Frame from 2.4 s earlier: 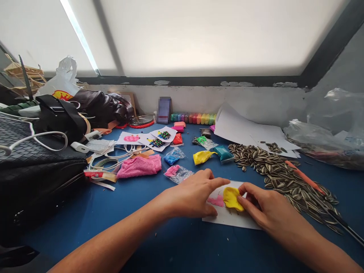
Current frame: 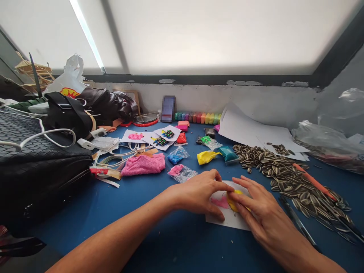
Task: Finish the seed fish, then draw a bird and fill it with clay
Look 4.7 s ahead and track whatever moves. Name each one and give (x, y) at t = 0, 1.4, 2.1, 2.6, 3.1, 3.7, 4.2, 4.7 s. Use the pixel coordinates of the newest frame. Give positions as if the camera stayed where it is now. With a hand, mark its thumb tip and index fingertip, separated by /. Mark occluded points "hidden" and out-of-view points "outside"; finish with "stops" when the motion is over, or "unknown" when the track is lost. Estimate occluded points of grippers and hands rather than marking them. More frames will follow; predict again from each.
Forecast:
left hand: (224, 221)/(236, 195) (220, 220)/(228, 188) (221, 221)/(229, 193) (222, 219)/(226, 193) stops
right hand: (235, 202)/(224, 196) (233, 200)/(222, 190) (235, 202)/(223, 193) (238, 198)/(227, 187) (235, 199)/(224, 189) (230, 202)/(221, 190) (232, 200)/(224, 191) (235, 199)/(224, 190)

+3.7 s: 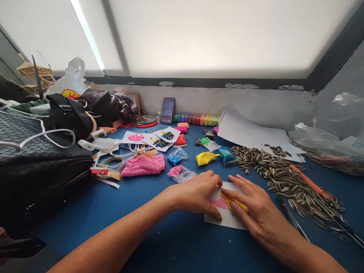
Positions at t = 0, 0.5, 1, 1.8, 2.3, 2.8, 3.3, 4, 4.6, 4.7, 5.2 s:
left hand: (219, 221)/(222, 191) (219, 220)/(222, 191) (221, 222)/(224, 192) (207, 194)/(230, 201) (223, 207)/(228, 189) (233, 226)/(238, 191) (235, 229)/(240, 197) (236, 229)/(238, 197) (236, 228)/(238, 190) (235, 228)/(238, 189) (236, 229)/(238, 197)
right hand: (228, 202)/(219, 191) (230, 200)/(223, 192) (233, 199)/(223, 190) (234, 205)/(222, 195) (250, 199)/(231, 192) (250, 200)/(231, 193) (259, 202)/(235, 189) (261, 206)/(237, 197) (263, 208)/(236, 194) (261, 207)/(234, 193) (267, 206)/(239, 193)

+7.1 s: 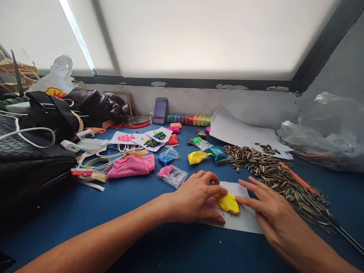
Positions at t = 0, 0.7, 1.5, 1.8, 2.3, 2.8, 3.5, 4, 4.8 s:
left hand: (227, 229)/(229, 197) (228, 228)/(232, 198) (221, 227)/(229, 196) (220, 227)/(229, 197) (218, 227)/(228, 194) (217, 225)/(227, 198) (216, 226)/(226, 198) (218, 228)/(227, 194) (220, 230)/(229, 194)
right hand: (260, 208)/(233, 199) (265, 216)/(233, 195) (240, 225)/(220, 204) (237, 225)/(220, 205) (232, 220)/(218, 200) (231, 225)/(219, 206) (228, 224)/(214, 201) (233, 211)/(238, 208) (228, 203)/(232, 184)

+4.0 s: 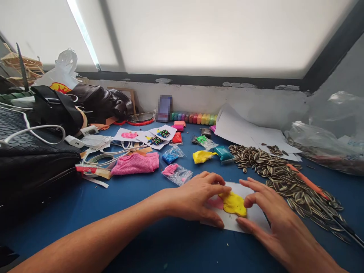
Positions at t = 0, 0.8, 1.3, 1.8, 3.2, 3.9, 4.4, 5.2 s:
left hand: (226, 230)/(235, 196) (228, 232)/(236, 196) (229, 230)/(237, 199) (225, 231)/(233, 196) (223, 230)/(224, 199) (219, 228)/(224, 196) (218, 228)/(225, 196) (224, 232)/(233, 196)
right hand: (241, 213)/(247, 210) (235, 205)/(239, 186) (241, 206)/(248, 183) (249, 212)/(234, 200) (236, 218)/(224, 194) (233, 213)/(220, 196) (237, 211)/(225, 194) (242, 217)/(226, 196)

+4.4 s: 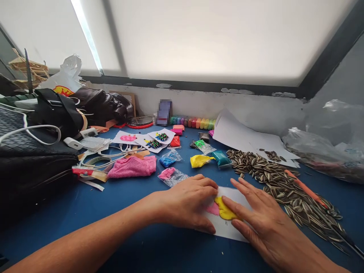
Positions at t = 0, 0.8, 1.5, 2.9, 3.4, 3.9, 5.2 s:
left hand: (212, 235)/(220, 201) (218, 238)/(228, 201) (218, 238)/(226, 205) (221, 240)/(228, 201) (229, 242)/(231, 200) (229, 241)/(233, 201) (228, 244)/(234, 202)
right hand: (232, 217)/(221, 199) (238, 223)/(222, 202) (236, 218)/(224, 200) (241, 214)/(228, 192) (238, 221)/(226, 198) (239, 221)/(227, 201) (244, 224)/(232, 199)

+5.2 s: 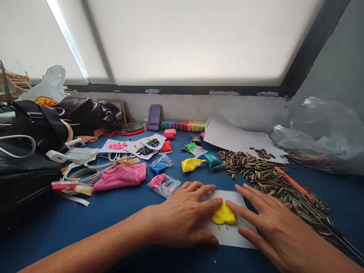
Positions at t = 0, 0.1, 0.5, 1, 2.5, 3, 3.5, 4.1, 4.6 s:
right hand: (237, 227)/(224, 202) (237, 227)/(224, 205) (239, 230)/(226, 204) (238, 243)/(222, 215) (271, 229)/(229, 205) (264, 238)/(228, 210) (230, 218)/(237, 210) (235, 210)/(232, 193) (228, 210)/(228, 184)

